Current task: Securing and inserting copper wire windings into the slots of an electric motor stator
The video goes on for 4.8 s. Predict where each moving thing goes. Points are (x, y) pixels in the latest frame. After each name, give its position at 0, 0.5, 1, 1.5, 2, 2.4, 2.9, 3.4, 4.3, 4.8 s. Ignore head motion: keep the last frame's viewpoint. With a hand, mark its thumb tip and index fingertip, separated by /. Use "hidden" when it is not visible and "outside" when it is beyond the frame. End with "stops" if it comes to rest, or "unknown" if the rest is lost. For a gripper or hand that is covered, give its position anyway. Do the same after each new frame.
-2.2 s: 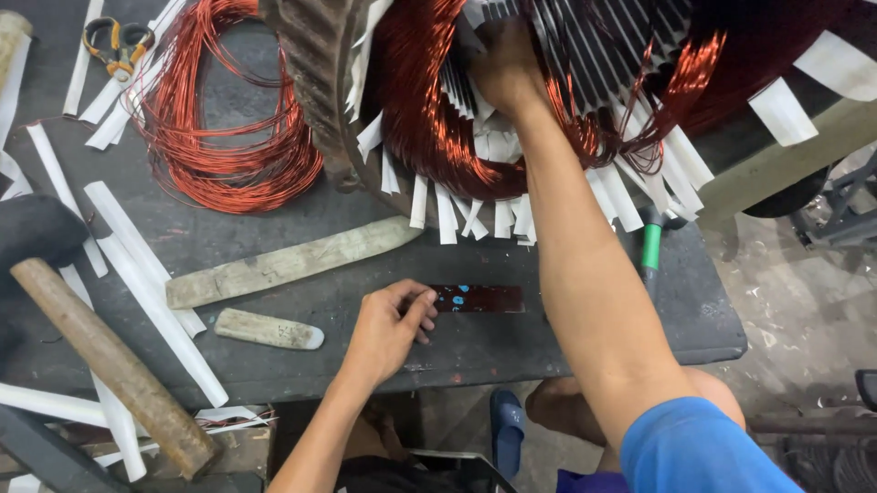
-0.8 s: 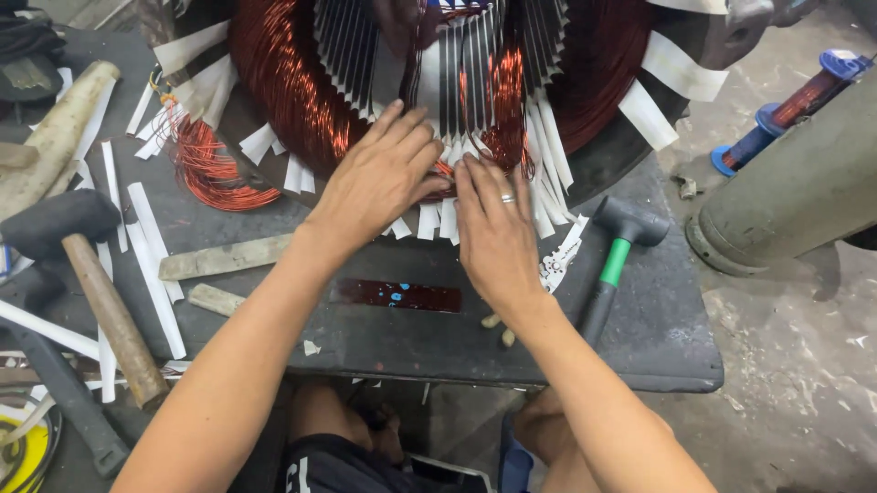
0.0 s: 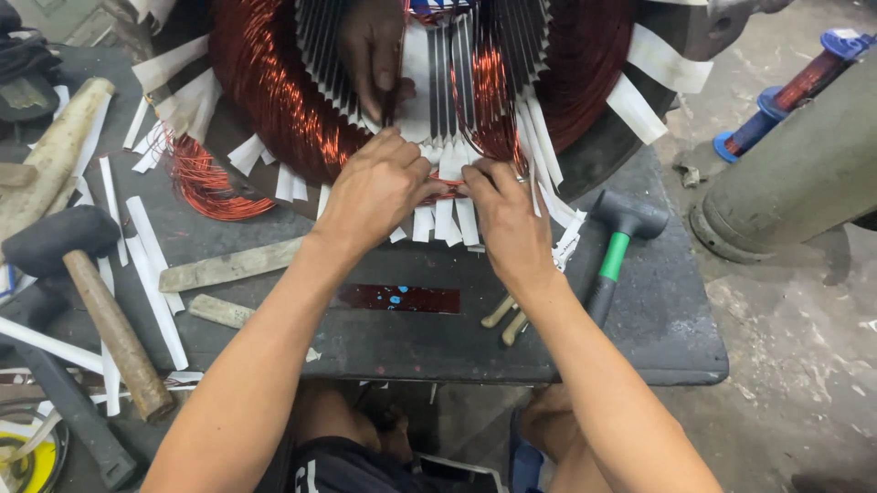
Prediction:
left hand: (444, 189)/(423, 171) (440, 197)/(425, 155) (426, 215)/(413, 179) (418, 206)/(411, 179) (414, 206)/(411, 178) (413, 206)/(411, 178) (413, 206)/(411, 179) (411, 207)/(410, 179) (403, 209)/(406, 179) (398, 152)/(401, 106)
right hand: (459, 188)/(462, 172) (457, 212)/(457, 168) (440, 212)/(446, 161) (441, 220)/(444, 167) (443, 211)/(449, 158) (442, 211)/(446, 160) (441, 213)/(444, 162) (435, 211)/(438, 160) (414, 153)/(427, 92) (431, 176)/(453, 109)

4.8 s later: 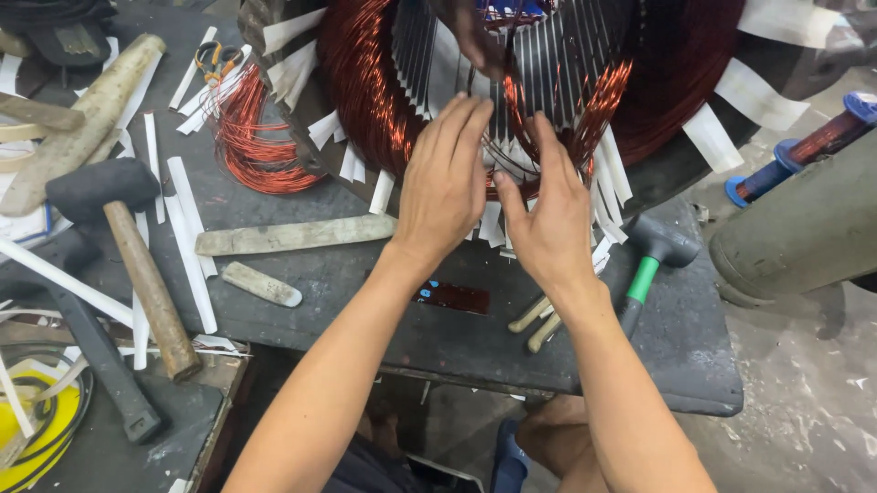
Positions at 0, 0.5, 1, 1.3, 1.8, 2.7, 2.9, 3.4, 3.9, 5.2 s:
loose copper wire winding bundle: (584, 137) (587, 134) (576, 142) (568, 135) (551, 136) (553, 139) (554, 140) (551, 144) (548, 142) (559, 141)
left hand: (474, 148)/(490, 104) (471, 193)/(485, 167) (478, 193)/(485, 176) (479, 193)/(472, 177) (470, 204)/(469, 173) (477, 202)/(466, 171) (479, 201)/(465, 169) stops
right hand: (504, 176)/(540, 114) (509, 178)/(538, 116) (503, 181)/(531, 120) (503, 184)/(531, 123) (493, 184)/(506, 138) stops

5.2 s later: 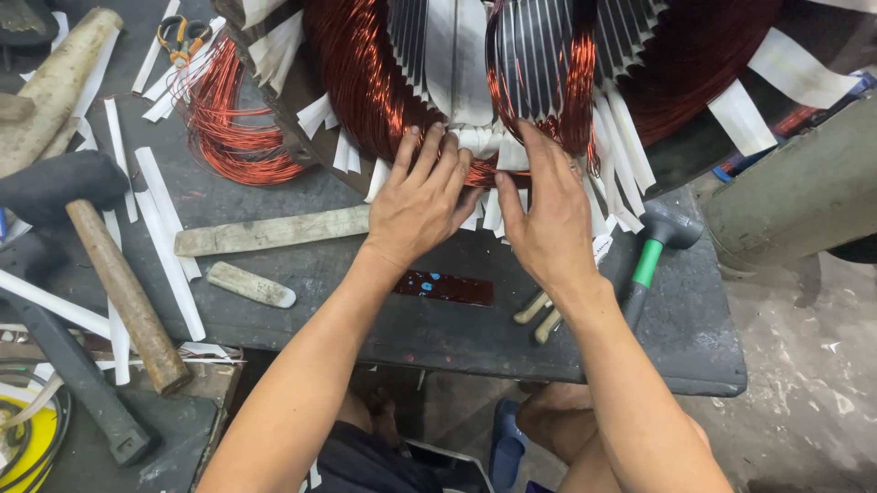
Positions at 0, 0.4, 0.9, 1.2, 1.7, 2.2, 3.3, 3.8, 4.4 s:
loose copper wire winding bundle: (573, 120) (567, 117) (564, 120) (564, 123) (572, 119) (569, 116) (556, 127) (556, 132) (552, 136)
right hand: (504, 177)/(518, 123) (503, 178)/(514, 126) (502, 177)/(510, 128) (500, 176)/(513, 125) (494, 156)/(544, 93) (480, 160)/(529, 93) (478, 177)/(473, 154) (480, 173)/(478, 160) (478, 180)/(472, 167)

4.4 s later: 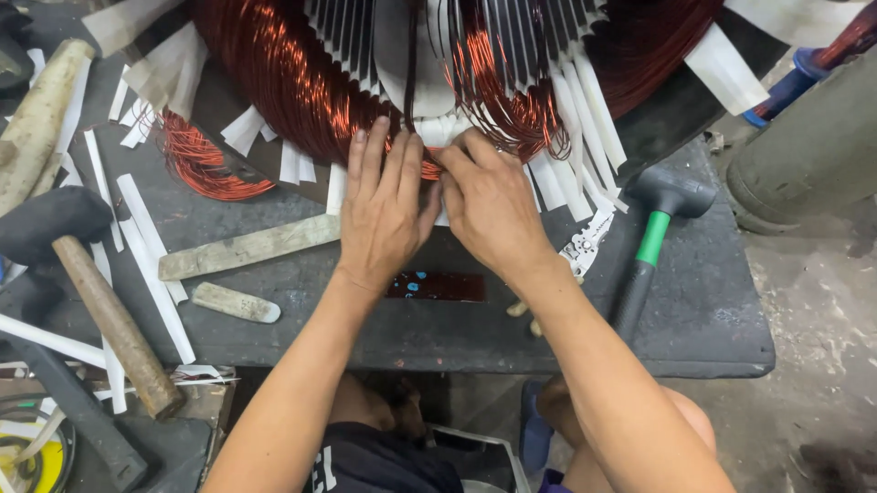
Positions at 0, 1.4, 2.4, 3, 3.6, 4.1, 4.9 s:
loose copper wire winding bundle: (515, 118) (528, 114) (525, 115) (521, 96) (519, 93) (517, 103) (515, 101)
left hand: (441, 179)/(419, 137) (440, 181)/(433, 133) (445, 189)/(432, 145) (460, 188)/(433, 159) (464, 186)/(434, 172) stops
right hand: (441, 177)/(433, 163) (450, 193)/(435, 171) (472, 188)/(449, 161) (491, 177)/(470, 171) (471, 174)/(468, 170) stops

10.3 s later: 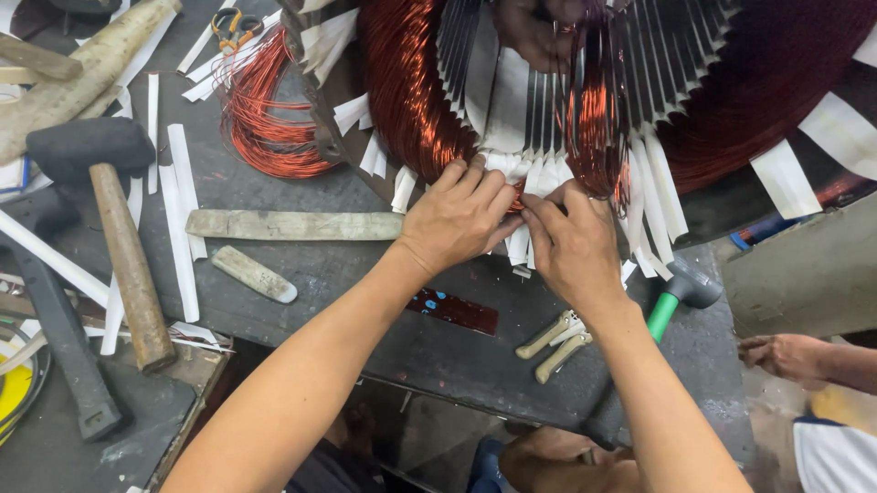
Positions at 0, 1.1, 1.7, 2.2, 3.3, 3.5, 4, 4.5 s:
loose copper wire winding bundle: (595, 148) (583, 151) (602, 161) (601, 159) (593, 160) (596, 159) (572, 165) (581, 165)
left hand: (528, 218)/(497, 196) (525, 217)/(499, 194) (526, 218)/(500, 195) (519, 220)/(495, 197) (497, 215)/(506, 169) (500, 214)/(505, 175) (505, 212)/(500, 183) (527, 219)/(497, 196)
right hand: (528, 210)/(526, 200) (525, 212)/(519, 199) (508, 214)/(508, 192) (511, 183)/(507, 166) (518, 214)/(497, 194) (514, 208)/(499, 197) (506, 215)/(506, 199) (536, 218)/(531, 204)

